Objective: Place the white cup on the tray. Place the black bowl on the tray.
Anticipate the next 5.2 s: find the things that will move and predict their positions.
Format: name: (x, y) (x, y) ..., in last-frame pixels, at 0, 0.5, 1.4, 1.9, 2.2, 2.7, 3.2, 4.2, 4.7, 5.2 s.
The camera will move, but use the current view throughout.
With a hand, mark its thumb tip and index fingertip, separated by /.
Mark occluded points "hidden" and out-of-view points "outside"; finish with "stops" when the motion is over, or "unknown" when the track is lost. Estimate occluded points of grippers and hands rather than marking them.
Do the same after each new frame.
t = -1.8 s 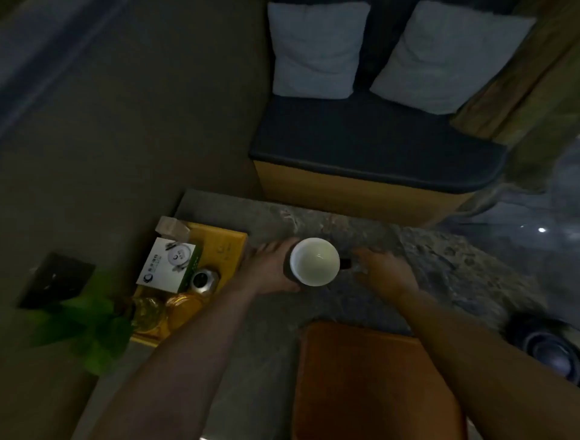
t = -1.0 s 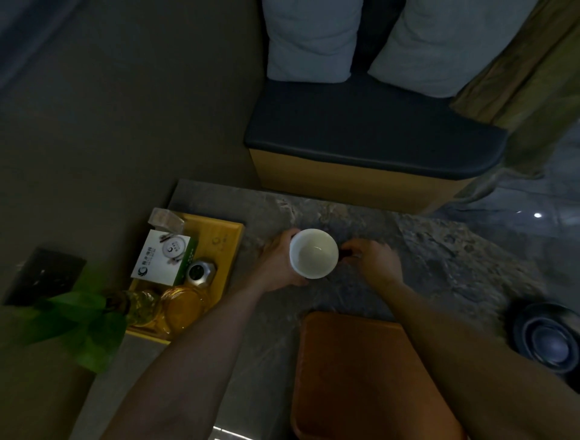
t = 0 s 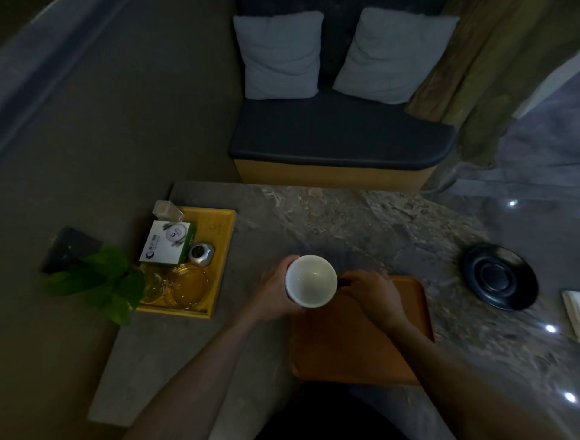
white cup with dark handle: (311, 281) (312, 298) (311, 289) stops
left hand: (316, 307)/(304, 254) (313, 324)/(302, 270) (308, 312)/(297, 261) (308, 315)/(298, 277) (307, 329)/(290, 309) (373, 407)/(363, 377) outside/(442, 414) (445, 332)/(438, 317) (458, 300)/(448, 282) (467, 289)/(459, 250)
right hand: (340, 284)/(336, 280) (343, 307)/(338, 299) (345, 296)/(336, 290) (340, 300)/(340, 293) (355, 323)/(356, 314) (473, 421)/(470, 415) outside (562, 390)/(554, 377) (570, 334)/(559, 317) (541, 305)/(542, 264)

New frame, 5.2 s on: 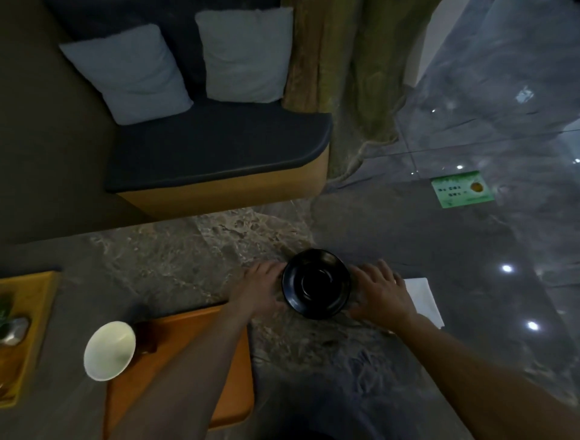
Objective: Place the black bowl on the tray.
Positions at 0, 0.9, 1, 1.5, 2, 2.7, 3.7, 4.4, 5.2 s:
shallow black bowl: (316, 283) (316, 283) (315, 282) (315, 293) (295, 323) (226, 373) (208, 368) stops
left hand: (287, 305)/(284, 263) (303, 314)/(284, 258) (304, 313)/(284, 259) (306, 328)/(281, 268) (288, 366)/(257, 296) (221, 419)/(193, 346) (200, 408)/(169, 344) (200, 406)/(169, 343) (179, 412)/(175, 394)
right hand: (345, 308)/(350, 263) (330, 319)/(346, 258) (330, 317)/(346, 257) (332, 330)/(343, 266) (313, 366)/(324, 286) (237, 420)/(255, 329) (222, 405)/(236, 329) (220, 403)/(239, 328) (246, 410)/(260, 376)

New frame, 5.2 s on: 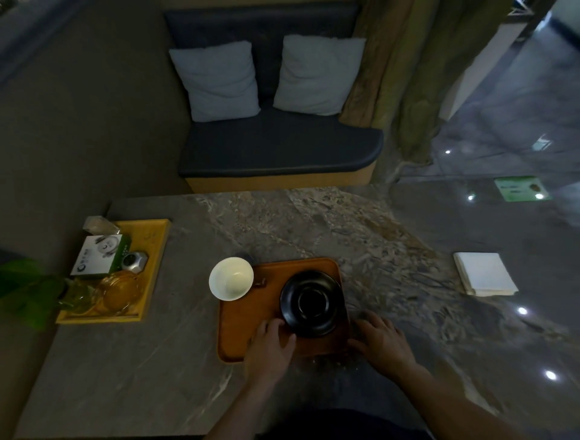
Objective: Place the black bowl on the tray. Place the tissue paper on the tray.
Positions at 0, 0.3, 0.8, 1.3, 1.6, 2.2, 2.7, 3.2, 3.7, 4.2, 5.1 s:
folded white tissue paper: (485, 274) (485, 274) (485, 274) (485, 274) (485, 274) (482, 276) (488, 276) (503, 282) (502, 291) (452, 311) (289, 324)
left hand: (295, 331)/(285, 321) (343, 344)/(335, 336) (420, 330)/(406, 324) (445, 298)/(431, 291) (468, 280)/(443, 263) (474, 268)/(457, 248) (476, 264)/(467, 252) (486, 274)/(483, 266) (478, 272)/(471, 271) (430, 287)/(424, 295) (256, 303)/(259, 303)
right hand: (348, 340)/(354, 318) (397, 337)/(397, 331) (514, 332)/(502, 324) (535, 313)/(521, 298) (515, 289)/(506, 265) (502, 286)/(487, 250) (502, 286)/(494, 253) (523, 277)/(523, 269) (525, 273)/(518, 273) (465, 279)/(462, 285) (292, 311)/(303, 293)

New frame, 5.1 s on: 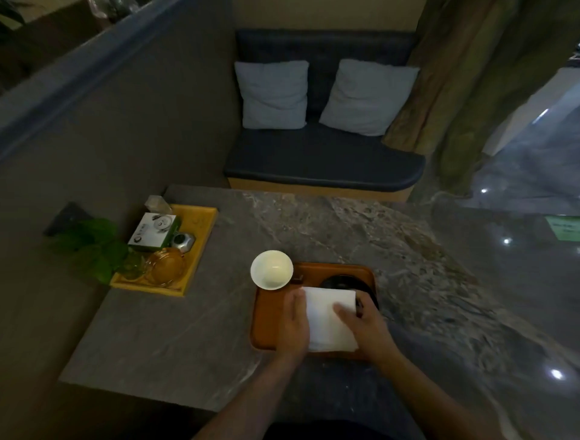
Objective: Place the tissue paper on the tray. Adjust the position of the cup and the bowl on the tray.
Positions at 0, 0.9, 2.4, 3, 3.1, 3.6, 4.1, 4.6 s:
folded white tissue paper: (329, 318) (279, 322) (278, 320) stops
left hand: (300, 293)/(302, 294) (267, 322)/(255, 301) (264, 342)/(263, 318) (265, 348)/(261, 324) (267, 347)/(260, 324) (256, 324)/(249, 306) (253, 289)/(256, 249) (266, 290)/(266, 250)
right hand: (334, 307)/(345, 292) (293, 326)/(302, 306) (290, 341)/(294, 319) (297, 339)/(297, 322) (299, 340)/(300, 328) (309, 312)/(310, 297) (289, 273)/(291, 264) (302, 284)/(299, 274)

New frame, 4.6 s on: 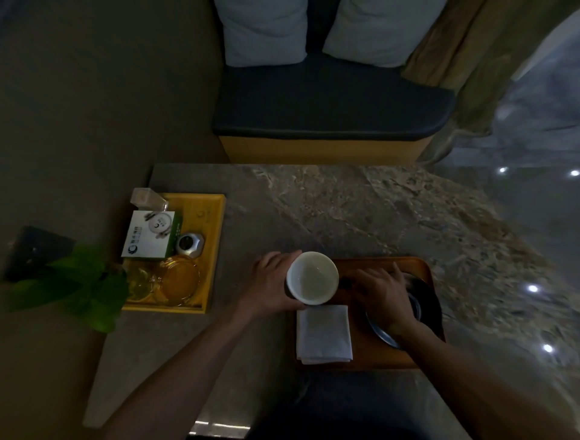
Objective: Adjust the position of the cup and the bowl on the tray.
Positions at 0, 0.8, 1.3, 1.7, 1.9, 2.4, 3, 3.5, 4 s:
white cup with dark handle: (313, 279) (323, 277) stops
left hand: (309, 306)/(299, 250) (319, 306)/(306, 252) (322, 304)/(307, 255) (325, 304)/(310, 254) (325, 305)/(308, 254) (327, 305)/(308, 256) (327, 305)/(309, 255) (331, 321)/(294, 287) (386, 345)/(359, 307)
right hand: (351, 292)/(346, 281) (359, 290)/(356, 273) (366, 289)/(357, 274) (365, 292)/(360, 273) (366, 289)/(362, 273) (364, 286)/(360, 272) (364, 287)/(360, 273) (397, 311)/(402, 286) (434, 351)/(446, 295)

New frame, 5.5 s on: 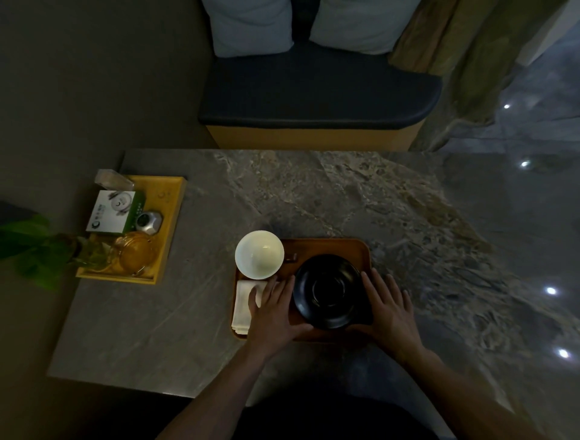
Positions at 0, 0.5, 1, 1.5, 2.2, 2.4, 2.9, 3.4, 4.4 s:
left hand: (312, 323)/(291, 274) (314, 322)/(292, 275) (312, 320)/(290, 275) (311, 319)/(289, 274) (304, 322)/(285, 279) (283, 325)/(273, 295) (238, 333)/(240, 303) (241, 331)/(248, 289) (240, 331)/(244, 292)
right hand: (345, 325)/(365, 272) (348, 327)/(360, 278) (344, 322)/(358, 273) (344, 322)/(358, 273) (342, 322)/(355, 276) (338, 326)/(343, 294) (281, 338)/(286, 314) (267, 334)/(275, 294) (274, 331)/(274, 290)

